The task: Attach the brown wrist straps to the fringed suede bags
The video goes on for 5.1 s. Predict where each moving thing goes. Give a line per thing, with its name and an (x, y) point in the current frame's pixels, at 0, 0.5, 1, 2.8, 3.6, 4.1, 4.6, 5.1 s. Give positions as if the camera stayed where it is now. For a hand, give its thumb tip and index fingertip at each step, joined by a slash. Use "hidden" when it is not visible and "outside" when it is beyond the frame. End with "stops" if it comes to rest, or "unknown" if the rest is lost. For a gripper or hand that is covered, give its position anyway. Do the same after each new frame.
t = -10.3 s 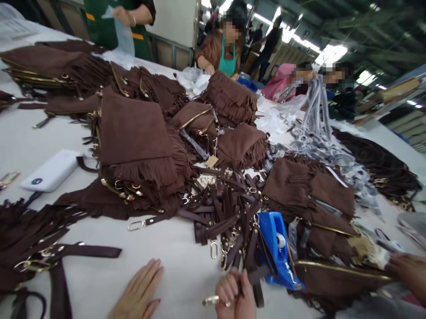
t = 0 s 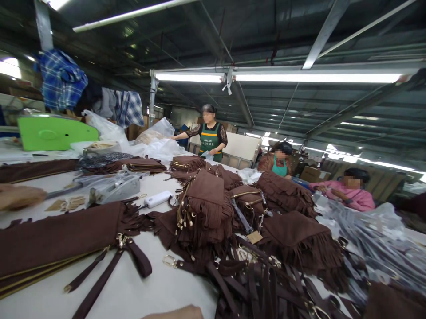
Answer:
brown fringed suede bag: (208, 195) (210, 192) (173, 276) outside outside outside stops
left hand: outside (201, 183)/(198, 186) outside outside outside outside outside outside

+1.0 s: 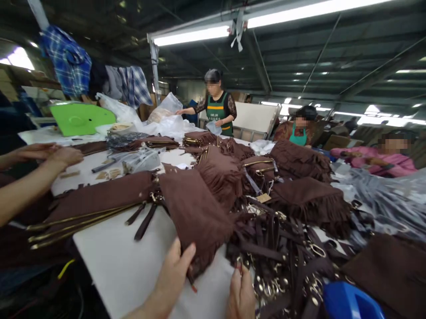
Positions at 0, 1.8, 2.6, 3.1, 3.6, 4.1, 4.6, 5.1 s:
brown fringed suede bag: (195, 213) (137, 243) (141, 272) (137, 272) stops
brown wrist strap with clasp: (240, 264) hidden (220, 314) (213, 291) (207, 285) (210, 292) (205, 287) (205, 290)
left hand: (198, 238)/(195, 239) (173, 253)/(199, 245) (199, 317)/(200, 306) (191, 292)/(200, 289) (195, 291)/(198, 293) stops

